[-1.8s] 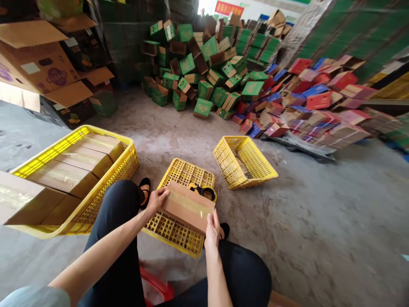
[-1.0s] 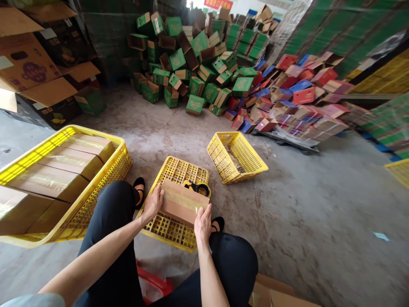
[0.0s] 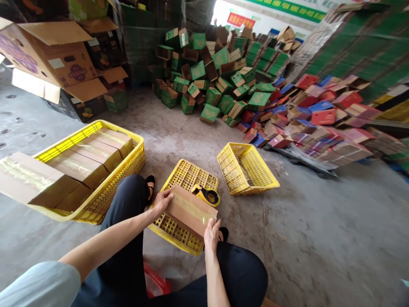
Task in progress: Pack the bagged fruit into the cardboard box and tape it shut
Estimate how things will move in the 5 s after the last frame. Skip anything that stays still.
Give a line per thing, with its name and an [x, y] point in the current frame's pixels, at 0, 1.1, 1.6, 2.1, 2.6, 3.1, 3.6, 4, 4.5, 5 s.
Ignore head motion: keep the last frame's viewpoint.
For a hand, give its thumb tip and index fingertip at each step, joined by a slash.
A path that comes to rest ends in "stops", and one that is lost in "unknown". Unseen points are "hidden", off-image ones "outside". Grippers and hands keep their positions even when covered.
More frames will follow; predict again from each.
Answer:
brown cardboard box: [190, 211] [188, 208] [189, 205] [186, 207] [178, 207] stops
yellow tape dispenser: [206, 195] [206, 195] [204, 196] [201, 196] [195, 201] [195, 202] [194, 202] [193, 200] [193, 202] [197, 204]
left hand: [176, 193]/[175, 189] [182, 213]/[186, 199] [183, 212]/[186, 200] [182, 211]/[185, 199] [177, 204]/[183, 199] [172, 182]/[174, 186] [175, 183]/[171, 187] [173, 182]/[170, 186] [173, 181]/[171, 184] [163, 174]/[160, 177]
right hand: [214, 216]/[219, 216] [204, 195]/[207, 194] unknown

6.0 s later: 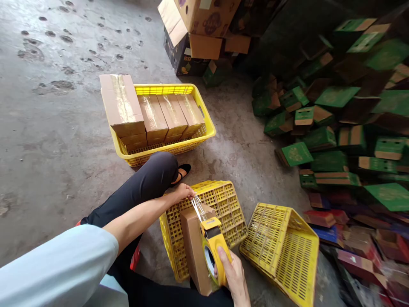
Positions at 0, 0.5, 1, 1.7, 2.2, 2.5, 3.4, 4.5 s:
left hand: [197, 194]/[193, 197] [197, 202]/[194, 201] [195, 194]/[194, 196] [194, 198]/[191, 200] [197, 204]/[193, 206] [195, 206]/[194, 206] unknown
right hand: [219, 246]/[216, 256] [220, 249]/[217, 261] [221, 249]/[216, 260] [221, 249]/[216, 257] [221, 249]/[217, 260] [221, 249]/[217, 260] [220, 249]/[215, 258] [219, 252]/[217, 265]

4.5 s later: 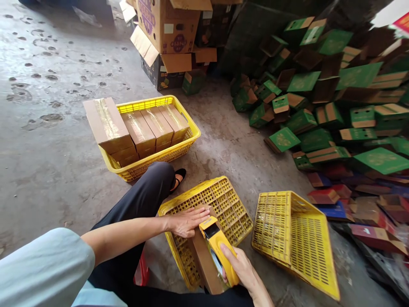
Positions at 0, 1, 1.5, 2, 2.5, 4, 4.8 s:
brown cardboard box: [204, 248] [205, 251] [207, 251] [209, 253] [208, 252] [210, 256] [210, 255]
yellow tape dispenser: [219, 250] [223, 263] [224, 267] [223, 267] [230, 283] [233, 295] [236, 305]
left hand: [192, 234]/[209, 217] [198, 253]/[210, 223] [198, 255]/[211, 225] [198, 263]/[214, 230] [197, 262]/[213, 230] [202, 282]/[217, 246] [203, 289]/[219, 249]
right hand: [220, 243]/[221, 257] [219, 248]/[221, 265] [221, 254]/[224, 271] [220, 252]/[222, 269] [227, 273]/[230, 288] [228, 281]/[230, 296] [234, 292]/outside

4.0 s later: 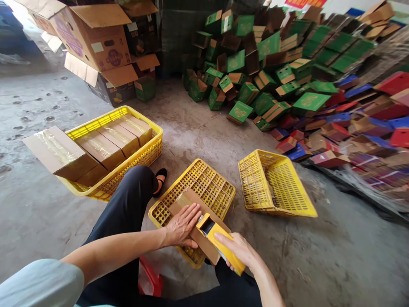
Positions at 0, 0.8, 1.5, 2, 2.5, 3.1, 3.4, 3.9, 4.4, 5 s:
yellow tape dispenser: [221, 243] [227, 250] [229, 256] [233, 262] [237, 264] [242, 274] [248, 281] [248, 282] [254, 289] [259, 299]
left hand: [198, 249]/[202, 213] [199, 254]/[204, 216] [202, 265]/[211, 225] [203, 269]/[215, 230] [202, 268]/[216, 232] [207, 278]/[224, 244] [205, 275]/[223, 244] [207, 284]/[225, 251] [209, 286]/[226, 253] [209, 286]/[227, 255]
right hand: [214, 234]/[220, 245] [222, 241]/[228, 255] [224, 245]/[229, 260] [228, 251]/[232, 265] [233, 256]/[236, 269] [237, 264]/[241, 275] [242, 269]/[243, 279] [243, 271]/[245, 283] [251, 281]/[248, 290] [255, 289]/[251, 295]

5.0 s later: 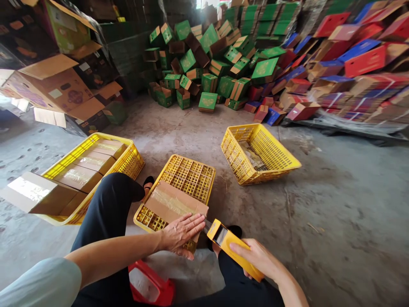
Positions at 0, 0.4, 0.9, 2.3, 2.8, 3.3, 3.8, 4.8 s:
yellow tape dispenser: [235, 249] [233, 250] [237, 255] [227, 241] [224, 234] [207, 227] [183, 218] [157, 194]
left hand: [193, 258]/[204, 223] [193, 261]/[206, 225] [192, 259]/[206, 226] [194, 258]/[207, 225] [198, 253]/[206, 232] [205, 251]/[212, 225] [164, 188]/[174, 197] [154, 182]/[156, 184]
right hand: [227, 240]/[232, 250] [226, 241]/[232, 250] [231, 247]/[236, 256] [215, 230]/[221, 245] [217, 222]/[225, 234] unknown

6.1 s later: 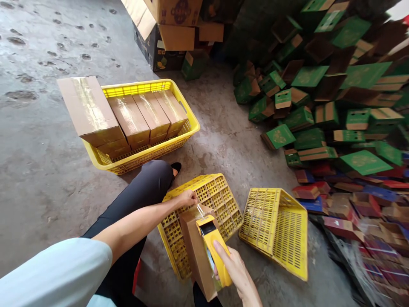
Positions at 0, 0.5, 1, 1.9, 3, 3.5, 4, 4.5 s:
yellow tape dispenser: [215, 250] [214, 250] [215, 255] [216, 255] [218, 268] [220, 276] [220, 276] [226, 296]
left hand: [194, 203]/[195, 204] [196, 209]/[196, 211] [199, 212]/[201, 203] [202, 232]/[210, 218] [192, 268]/[211, 233] [193, 275]/[214, 240] [193, 273]/[214, 240] [192, 277]/[213, 243]
right hand: [213, 239]/[213, 255] [213, 240]/[213, 254] [213, 243]/[212, 256] [215, 246]/[214, 259] [217, 258]/[216, 272] [219, 264]/[219, 279] [217, 261]/[215, 276] [223, 281]/[222, 297]

